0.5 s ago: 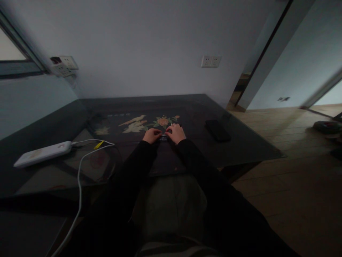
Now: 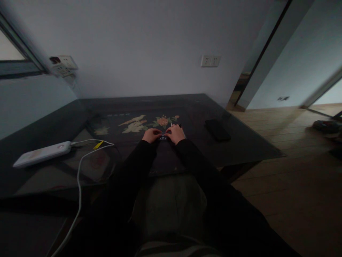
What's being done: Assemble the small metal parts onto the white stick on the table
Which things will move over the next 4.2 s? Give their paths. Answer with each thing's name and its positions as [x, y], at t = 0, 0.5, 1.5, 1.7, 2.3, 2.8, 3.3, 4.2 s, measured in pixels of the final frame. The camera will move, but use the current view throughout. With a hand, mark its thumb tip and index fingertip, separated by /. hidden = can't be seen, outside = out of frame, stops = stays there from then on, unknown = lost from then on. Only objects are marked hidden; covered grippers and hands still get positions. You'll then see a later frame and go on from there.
small dark parts box: [164, 137] [164, 137] [163, 133] [164, 129] [174, 125] [194, 131] [194, 130] hidden
left hand: [162, 135]/[162, 134] [161, 135]/[162, 134] [162, 138]/[162, 130] [163, 135]/[162, 125] [169, 132]/[167, 122] [187, 141]/[187, 135] [187, 141]/[188, 137] [171, 139]/[171, 142]
right hand: [163, 133]/[166, 133] [163, 134]/[166, 133] [166, 133]/[168, 130] [169, 126]/[169, 128] [177, 121]/[176, 120] [197, 126]/[196, 126] [189, 130]/[192, 127] [176, 132]/[177, 135]

